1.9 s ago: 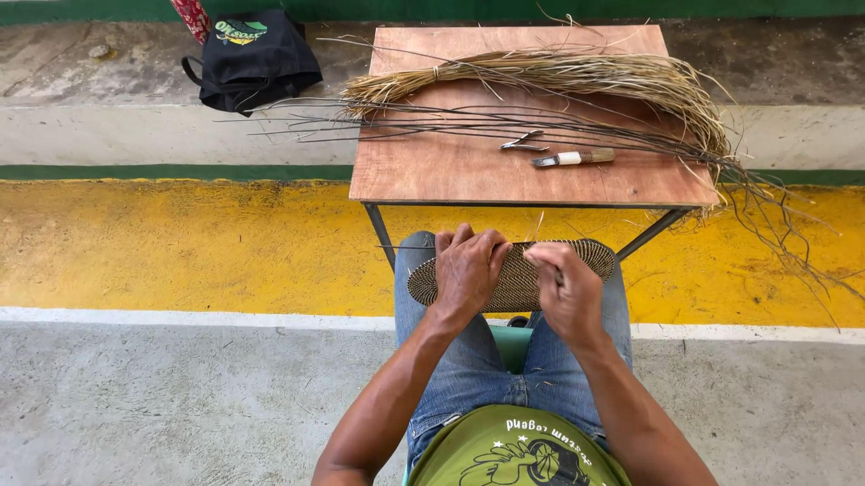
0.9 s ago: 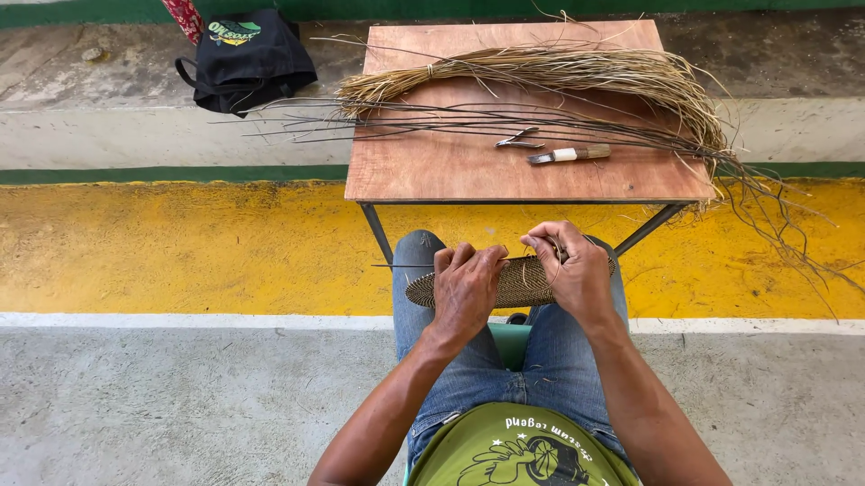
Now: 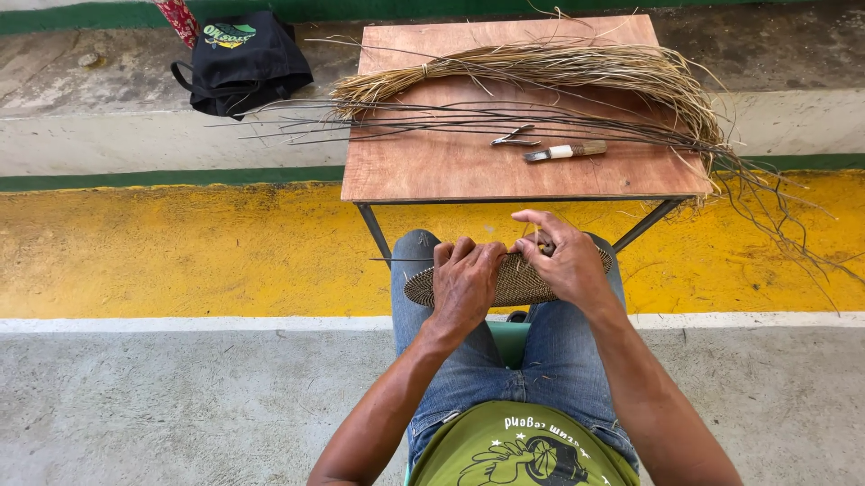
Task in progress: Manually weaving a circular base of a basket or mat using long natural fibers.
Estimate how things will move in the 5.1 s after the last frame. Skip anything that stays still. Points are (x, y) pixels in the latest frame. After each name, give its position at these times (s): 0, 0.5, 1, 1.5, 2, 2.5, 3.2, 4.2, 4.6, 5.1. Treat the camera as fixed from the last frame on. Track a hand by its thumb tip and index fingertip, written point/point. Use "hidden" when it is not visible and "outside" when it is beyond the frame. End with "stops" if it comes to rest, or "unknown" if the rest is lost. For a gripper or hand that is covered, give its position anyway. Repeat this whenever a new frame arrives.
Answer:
pale weaving fiber strand: (530, 236) (538, 208) (536, 210) (511, 203) (509, 213) (514, 244) (523, 267) (522, 267) (519, 244) (535, 220)
left hand: (506, 257)/(503, 252) (501, 245)/(495, 244) (502, 253)/(501, 250) (495, 242)/(514, 225) (498, 240)/(511, 223) (495, 242)/(511, 223) (501, 253)/(497, 246) (493, 260)/(496, 246) (494, 251)/(512, 238) (489, 250)/(506, 229)
right hand: (516, 245)/(518, 213) (520, 244)/(523, 239) (523, 229)/(527, 224) (521, 244)/(526, 234) (522, 262)/(530, 257) (527, 258)/(531, 253) (526, 233)/(527, 221) (515, 246)/(517, 239) (525, 244)/(530, 221) (498, 260)/(509, 240)

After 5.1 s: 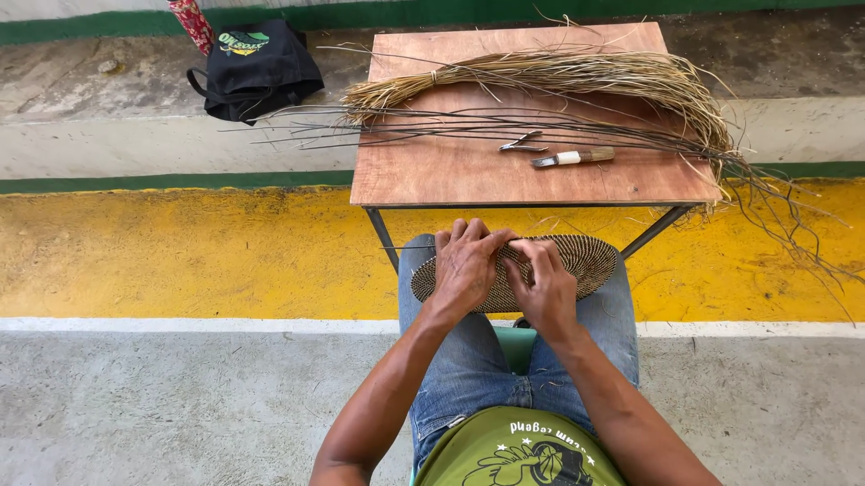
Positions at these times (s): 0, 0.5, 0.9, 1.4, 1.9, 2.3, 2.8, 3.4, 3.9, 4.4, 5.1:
oval woven basket base: (514, 274) (514, 274) (511, 263) (532, 258) (521, 262) (519, 261) (515, 262) (511, 280) stops
pale weaving fiber strand: (541, 224) (523, 279) (493, 231) (456, 172) (462, 162) (466, 153) (511, 245) (520, 281) (523, 257) (533, 266) (524, 275)
left hand: (495, 254)/(512, 233) (509, 244)/(498, 242) (484, 226)/(480, 233) (471, 214)/(473, 220) (467, 214)/(467, 219) (475, 212)/(472, 215) (504, 230)/(498, 232) (503, 263)/(503, 256) (505, 264)/(500, 263) (501, 279)/(504, 263) (500, 276)/(497, 267)
right hand: (504, 263)/(515, 244) (529, 329)/(534, 327) (670, 266)/(661, 252) (654, 262)/(634, 253) (640, 264)/(630, 268) (629, 268)/(623, 267) (622, 270)/(635, 253) (536, 269)/(537, 252) (538, 257)/(540, 250) (536, 246)/(534, 233) (534, 247)/(535, 240)

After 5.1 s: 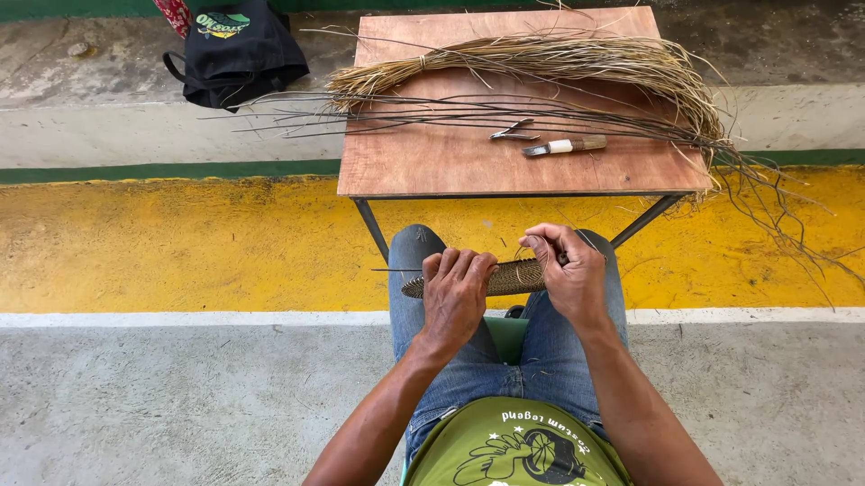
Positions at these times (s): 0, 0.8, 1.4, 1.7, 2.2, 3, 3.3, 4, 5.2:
pale weaving fiber strand: (519, 267) (516, 243) (503, 244) (512, 281) (510, 262) (516, 268) (513, 257) (506, 234) (505, 242)
left hand: (495, 268)/(492, 260) (492, 257)/(509, 241) (496, 236)/(492, 235) (498, 244)/(492, 242) (488, 251)/(488, 240) (491, 257)/(490, 249) (492, 257)/(491, 248) (488, 242)/(486, 234) (493, 242)/(486, 239)
right hand: (530, 239)/(530, 232) (521, 237)/(521, 221) (506, 258)/(505, 250) (528, 332)/(530, 323) (517, 242)/(515, 226) (510, 244)/(506, 243) (510, 240)/(501, 249) (502, 257)/(503, 236) (503, 272)/(509, 253)

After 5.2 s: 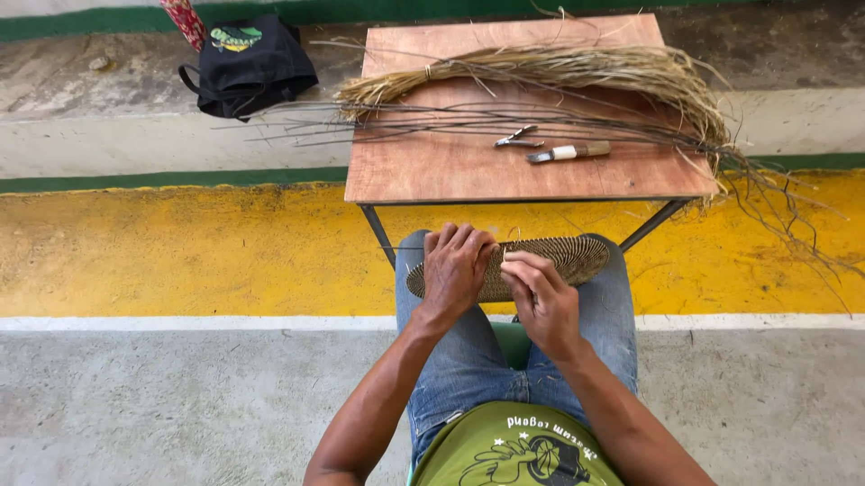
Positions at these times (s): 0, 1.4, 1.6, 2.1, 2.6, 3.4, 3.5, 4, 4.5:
pale weaving fiber strand: (508, 246) (514, 257) (514, 263) (511, 261) (513, 282) (511, 281) (511, 280) (508, 271) (514, 249)
left hand: (497, 245)/(489, 242) (490, 259)/(488, 247) (491, 260)/(488, 250) (492, 263)/(489, 253) (484, 289)/(457, 290) (493, 281)/(464, 264) (492, 278)/(465, 264) (464, 278)/(461, 251) (488, 250)/(486, 243)
right hand: (506, 275)/(512, 256) (512, 242)/(513, 235) (511, 247)/(508, 242) (508, 244)/(500, 249) (511, 275)/(514, 266) (517, 275)/(517, 263) (517, 274)/(515, 262) (515, 270)/(513, 258) (517, 253)/(514, 245)

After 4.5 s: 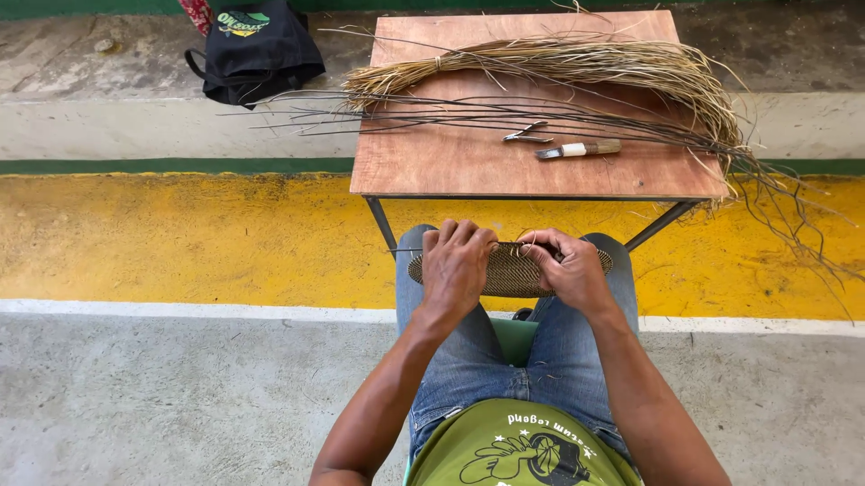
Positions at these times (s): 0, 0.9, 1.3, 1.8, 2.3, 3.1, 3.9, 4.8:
pale weaving fiber strand: (520, 246) (515, 235) (517, 224) (508, 217) (512, 237) (514, 243) (514, 250) (508, 243)
left hand: (495, 246)/(493, 239) (491, 247)/(499, 236) (493, 249)/(500, 239) (488, 244)/(513, 231) (490, 246)/(512, 231) (488, 251)/(503, 232) (489, 249)/(488, 241) (488, 249)/(492, 239)
right hand: (523, 250)/(520, 242) (510, 261)/(518, 245) (519, 229)/(522, 227) (512, 250)/(519, 240) (520, 247)/(520, 245) (518, 228)/(517, 213) (514, 233)/(512, 229) (510, 234)/(501, 239)

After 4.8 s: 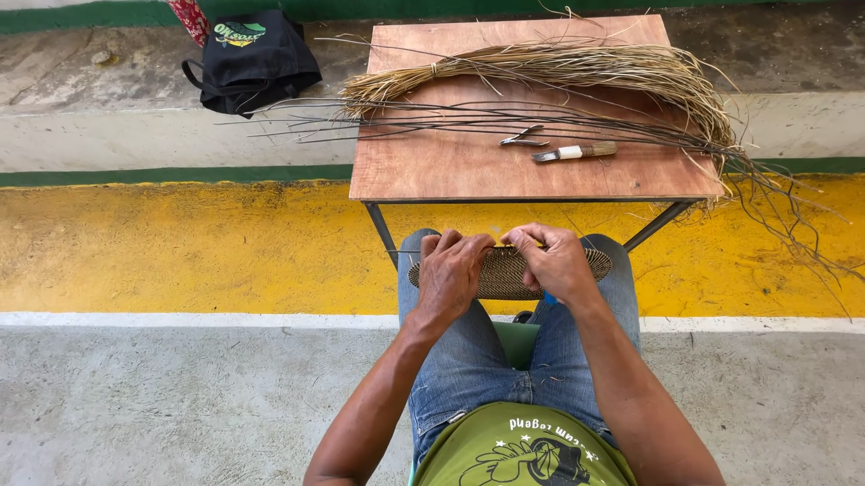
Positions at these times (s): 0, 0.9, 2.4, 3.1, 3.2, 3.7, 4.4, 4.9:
left hand: (489, 251)/(492, 241) (493, 242)/(493, 238) (487, 250)/(491, 232) (487, 241)/(491, 233) (494, 235)/(495, 230) (505, 240)/(502, 234) (507, 264)/(505, 260) (513, 269)/(506, 260)
right hand: (510, 237)/(501, 241) (527, 253)/(522, 245) (507, 234)/(506, 225) (519, 236)/(512, 226) (533, 237)/(532, 224) (511, 251)/(515, 243) (545, 242)/(547, 240) (522, 245)/(520, 235)

